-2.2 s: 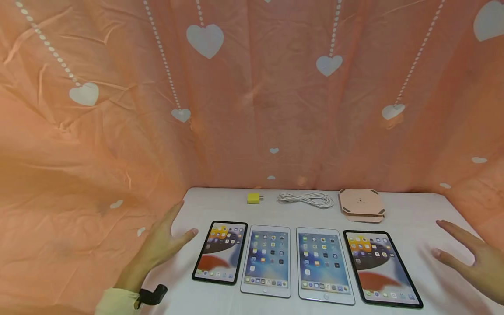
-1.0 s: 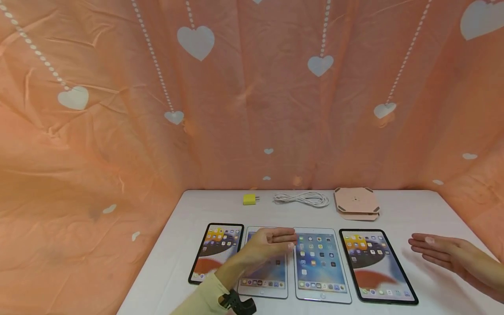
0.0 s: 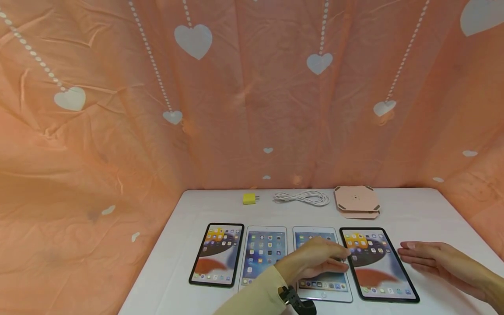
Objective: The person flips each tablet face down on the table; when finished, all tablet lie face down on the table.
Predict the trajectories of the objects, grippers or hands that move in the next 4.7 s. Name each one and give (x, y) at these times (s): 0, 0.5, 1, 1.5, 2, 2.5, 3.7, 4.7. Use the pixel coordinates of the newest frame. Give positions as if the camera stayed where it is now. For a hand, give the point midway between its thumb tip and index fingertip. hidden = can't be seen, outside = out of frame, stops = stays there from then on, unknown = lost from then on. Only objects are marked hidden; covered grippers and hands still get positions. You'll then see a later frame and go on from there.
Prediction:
black-bezel tablet with gray back: (376, 262) (382, 261) (391, 260) (406, 261) (406, 258) (392, 255) (364, 257) (383, 263)
left hand: (347, 254) (357, 251) (365, 250) (370, 254) (374, 229) (372, 212) (339, 215) (349, 233)
right hand: (402, 245) (406, 248) (411, 243) (422, 234) (413, 223) (389, 217) (379, 238) (393, 245)

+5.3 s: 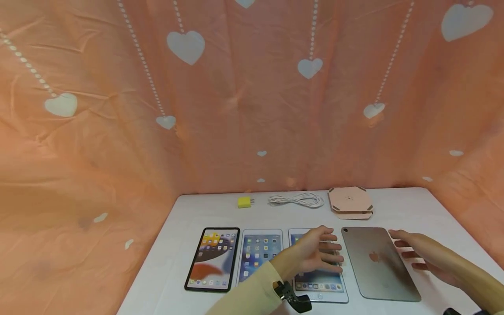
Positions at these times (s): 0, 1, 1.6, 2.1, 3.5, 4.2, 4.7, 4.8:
white-bezel tablet with gold back: (317, 263) (317, 263) (318, 263) (335, 257) (328, 254) (313, 257) (317, 261) (318, 261)
left hand: (333, 235) (282, 239) (293, 240) (307, 240) (315, 215) (288, 220) (285, 230) (286, 231)
right hand: (389, 236) (341, 237) (337, 236) (350, 227) (325, 219) (322, 228) (332, 236) (335, 237)

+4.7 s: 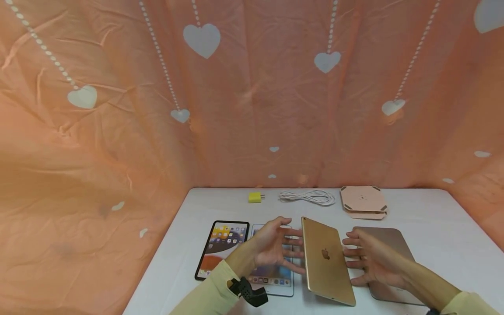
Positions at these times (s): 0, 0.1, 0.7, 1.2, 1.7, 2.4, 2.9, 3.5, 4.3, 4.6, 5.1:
white-bezel tablet with gold back: (270, 258) (270, 258) (270, 258) (270, 258) (270, 258) (270, 258) (274, 259) (292, 253) (293, 253) (286, 252) (271, 250)
left hand: (296, 227) (296, 228) (304, 233) (289, 233) (246, 232) (243, 241) (250, 240) (268, 240) (287, 217) (284, 215) (260, 211)
right hand: (344, 236) (346, 237) (352, 237) (350, 229) (320, 231) (298, 240) (297, 238) (311, 230) (304, 224) (292, 222) (272, 219)

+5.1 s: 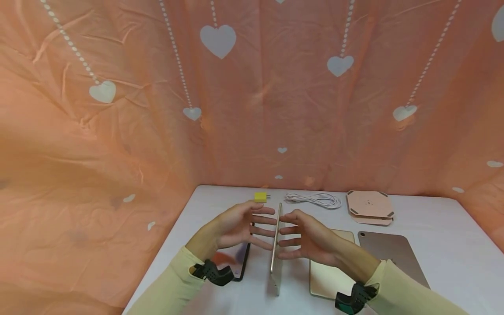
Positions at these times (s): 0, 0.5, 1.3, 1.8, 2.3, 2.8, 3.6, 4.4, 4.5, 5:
white-bezel tablet with gold back: (276, 249) (266, 250) (276, 254) (280, 255) stops
black-bezel tablet with gray back: (227, 249) (227, 249) (227, 249) (227, 249) (227, 249) (227, 249) (228, 248) (246, 246) (251, 245) (251, 244)
left hand: (267, 210) (247, 212) (251, 226) (258, 231) (245, 229) (207, 224) (210, 228) (229, 230) (232, 231) (243, 212)
right hand: (279, 219) (276, 227) (296, 242) (299, 240) (295, 233) (266, 228) (248, 234) (262, 226) (265, 224) (257, 219)

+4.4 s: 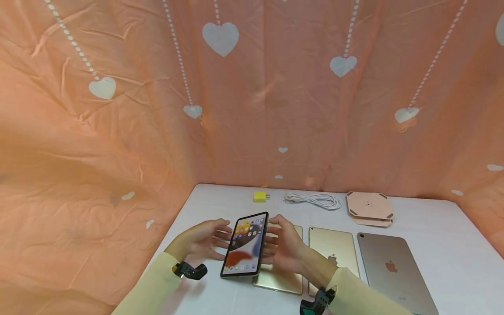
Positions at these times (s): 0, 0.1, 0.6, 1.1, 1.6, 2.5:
black-bezel tablet with gray back: (245, 245) (250, 245) (251, 243) (240, 240) (229, 241) (224, 243)
left hand: (228, 229) (231, 230) (243, 211) (234, 208) (224, 209) (210, 219)
right hand: (261, 225) (264, 224) (256, 219) (241, 214) (234, 220) (242, 237)

